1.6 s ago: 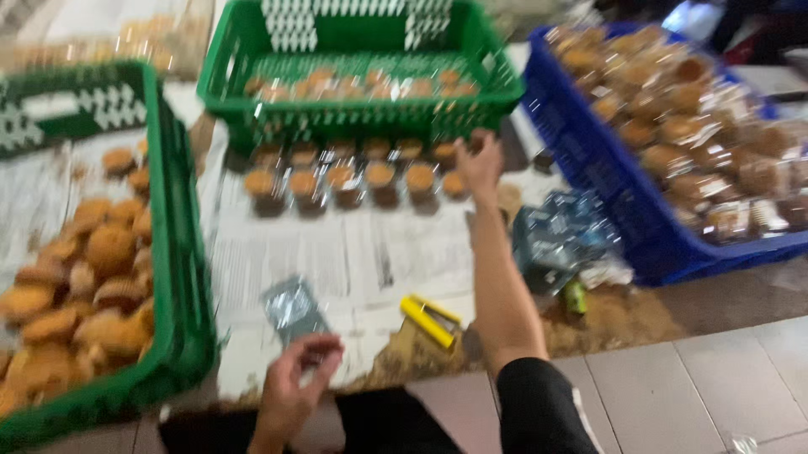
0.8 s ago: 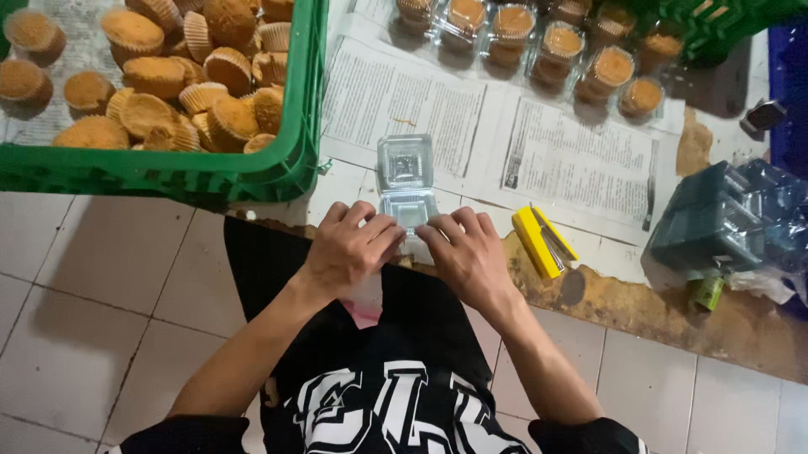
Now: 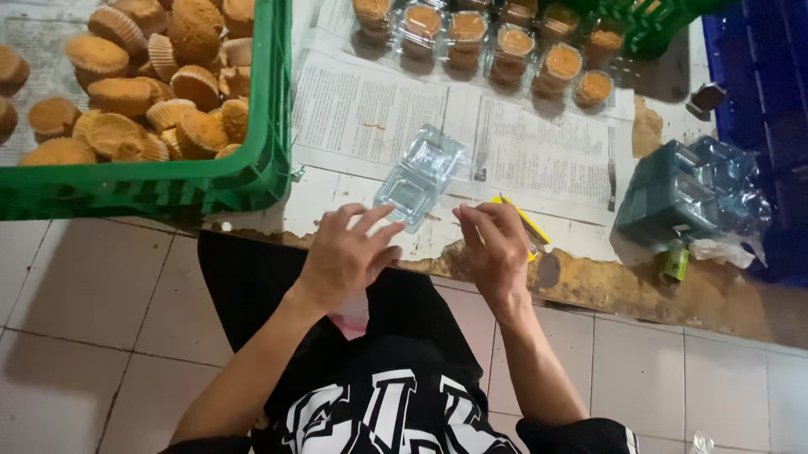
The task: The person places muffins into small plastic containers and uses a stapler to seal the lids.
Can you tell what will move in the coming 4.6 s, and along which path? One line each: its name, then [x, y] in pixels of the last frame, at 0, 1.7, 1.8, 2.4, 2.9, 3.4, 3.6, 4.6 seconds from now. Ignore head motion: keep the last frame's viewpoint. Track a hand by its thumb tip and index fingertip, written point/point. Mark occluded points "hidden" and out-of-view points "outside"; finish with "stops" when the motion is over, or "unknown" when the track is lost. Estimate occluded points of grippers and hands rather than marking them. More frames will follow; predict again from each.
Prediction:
muffin in paper liner: hidden hidden [178, 15] [414, 193] [447, 271] [451, 167] [439, 171] [463, 229]
clear plastic clamshell container: [452, 192] [443, 205] [443, 205] [443, 205] [443, 205] [443, 205] [437, 212] [417, 280]
stack of open clear clamshell containers: [420, 178] [380, 189] stops
left hand: [401, 245]/[401, 229] [195, 34]/[188, 37] outside [397, 185]/[396, 148] [440, 261]/[438, 231] [426, 259]/[424, 241] [420, 258]/[418, 246] [363, 257]/[365, 237]

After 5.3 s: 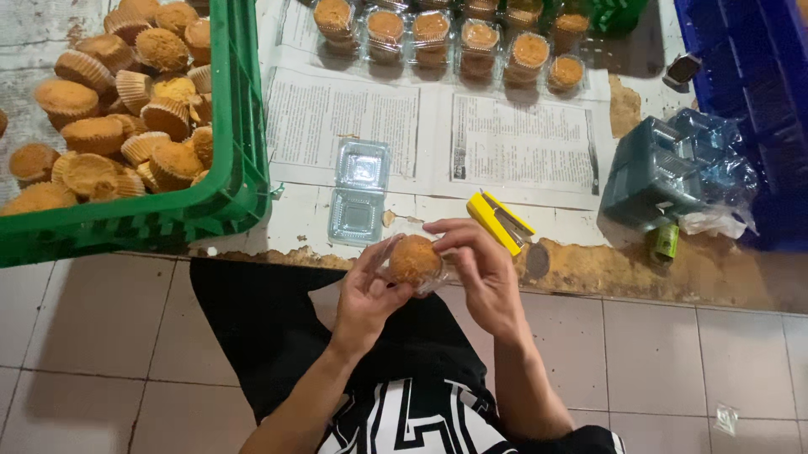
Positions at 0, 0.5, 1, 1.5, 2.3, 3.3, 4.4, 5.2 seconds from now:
muffin in paper liner: [413, 261] [390, 270] [384, 288] [412, 287] [407, 301] [420, 300] [410, 307] [410, 304]
clear plastic clamshell container: [412, 269] [385, 268] [379, 287] [409, 287] [403, 295] [424, 292] [404, 290] [401, 285]
left hand: [411, 286]/[395, 240] [408, 283]/[384, 241] [401, 296]/[381, 256] [396, 279]/[398, 251] [389, 273]/[396, 273] [405, 272]/[410, 276] [437, 297]/[418, 274] [432, 296]/[415, 271]
right hand: [457, 249]/[433, 250] [411, 274]/[418, 257] [418, 280]/[419, 273] [430, 270]/[436, 272] [462, 264]/[442, 258] [434, 276]/[427, 278] [441, 278]/[432, 285] [451, 295]/[452, 273]

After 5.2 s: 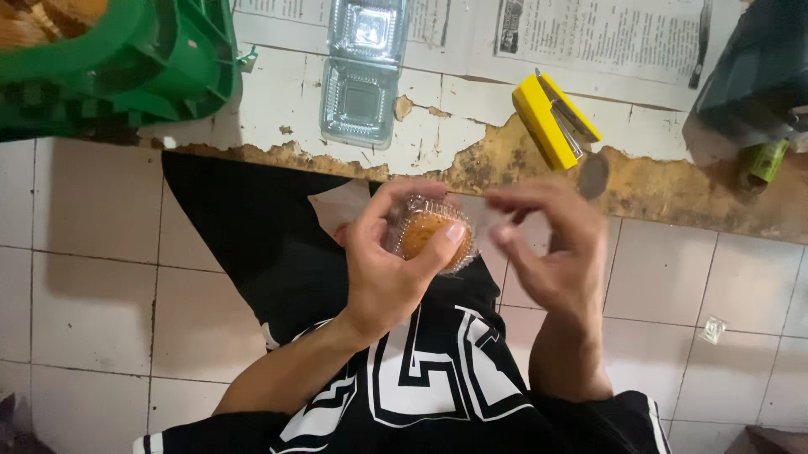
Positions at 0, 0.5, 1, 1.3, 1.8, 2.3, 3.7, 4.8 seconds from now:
yellow stapler: [555, 120] [555, 120] [555, 120] [555, 120] [555, 120] [552, 111] [576, 274] [578, 247]
muffin in paper liner: [432, 236] [442, 237] [462, 241] [469, 247] [442, 240] [422, 237] [437, 277] [449, 259]
clear plastic clamshell container: [432, 233] [442, 234] [462, 237] [467, 244] [443, 237] [423, 233] [441, 274] [453, 256]
left hand: [464, 228]/[441, 190] [476, 234]/[452, 190] [479, 246]/[459, 201] [490, 253]/[470, 206] [462, 242]/[441, 204] [436, 236]/[415, 203] [469, 301]/[435, 260] [481, 270]/[457, 234]
right hand: [487, 225]/[489, 194] [490, 224]/[488, 213] [519, 224]/[514, 228] [528, 237]/[520, 240] [549, 219]/[546, 201] [537, 116]/[571, 88] [677, 321]/[577, 249] [649, 277]/[547, 237]

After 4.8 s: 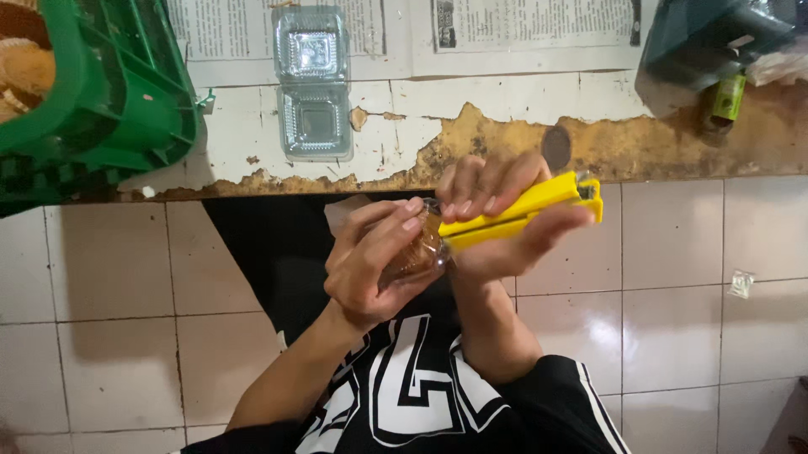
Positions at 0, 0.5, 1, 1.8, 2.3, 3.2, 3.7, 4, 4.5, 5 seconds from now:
yellow stapler: [520, 212] [547, 83] [506, 104] stops
muffin in paper liner: [413, 250] [393, 234] [390, 229] [404, 225] [401, 239] [397, 229] [403, 234] [409, 245] [428, 239] [452, 264]
clear plastic clamshell container: [417, 246] [394, 232] [386, 227] [404, 223] [401, 237] [395, 228] [403, 232] [409, 242] [429, 238] [453, 263]
left hand: [447, 255]/[414, 224] [406, 235]/[378, 199] [407, 233]/[376, 184] [385, 237]/[377, 180] [378, 235]/[387, 195] [380, 227]/[384, 177] [387, 236]/[389, 186] [395, 251]/[396, 201] [414, 221]/[412, 210] [433, 250]/[431, 249]
right hand: [585, 226]/[490, 208] [530, 77]/[539, 60] [411, 208]/[403, 199] [438, 195]/[440, 213] [436, 193]/[437, 215] [436, 229]/[435, 228] [437, 221]/[439, 227] [438, 230]/[439, 237] [460, 250]/[445, 210] [460, 273]/[454, 229]

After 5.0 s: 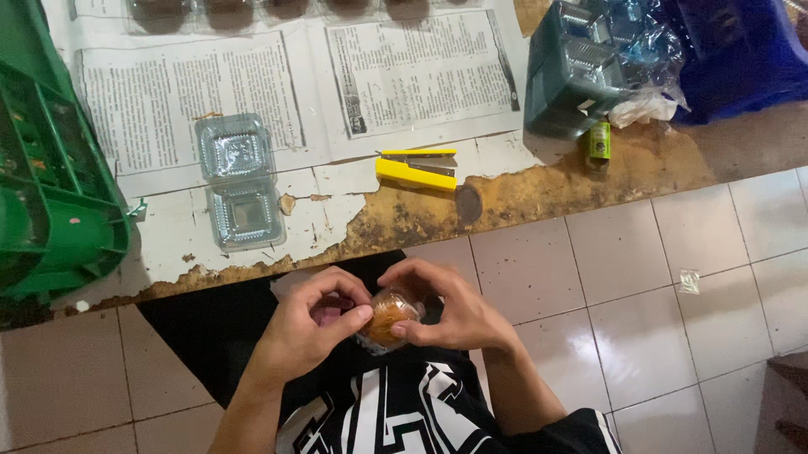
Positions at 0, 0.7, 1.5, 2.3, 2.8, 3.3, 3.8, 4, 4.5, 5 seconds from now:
muffin in paper liner: [388, 319] [392, 321] [400, 272] outside outside stops
clear plastic clamshell container: [388, 319] [391, 320] [398, 271] outside outside stops
left hand: [367, 310]/[365, 309] [374, 304]/[372, 307] [359, 273]/[362, 263] [350, 255]/[348, 248] [341, 266]/[346, 261] [280, 276]/[282, 268] [240, 251]/[219, 230] [238, 241]/[225, 221] [221, 227]/[218, 243] [237, 231]/[228, 240]
right hand: [390, 329]/[381, 287] [393, 325]/[380, 282] [409, 293]/[412, 240] outside outside [376, 52]/outside [313, 230]/[306, 185] [285, 236]/[267, 206] [281, 228]/[262, 228] [268, 234]/[263, 234]

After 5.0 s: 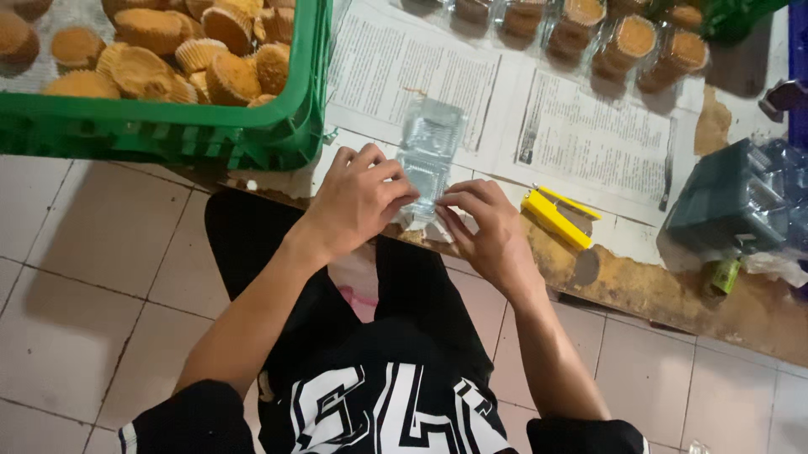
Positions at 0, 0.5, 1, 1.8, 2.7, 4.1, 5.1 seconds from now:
stack of open clear clamshell containers: [428, 154] [413, 113] [411, 131] [402, 139] [419, 129] stops
clear plastic clamshell container: hidden [413, 190] [413, 190] [406, 197] [440, 231] [447, 236] [453, 219]
left hand: [413, 194]/[402, 197] [417, 158]/[399, 167] [405, 153]/[405, 148] [408, 130]/[403, 129] [440, 264]/[416, 253] [426, 207]/[402, 188] [421, 254]/[422, 233]
right hand: [442, 209]/[439, 207] [447, 188]/[460, 174] [447, 162]/[461, 91] [420, 198]/[420, 193] [474, 189]/[472, 190] [480, 217]/[477, 220] [480, 210]/[484, 206]

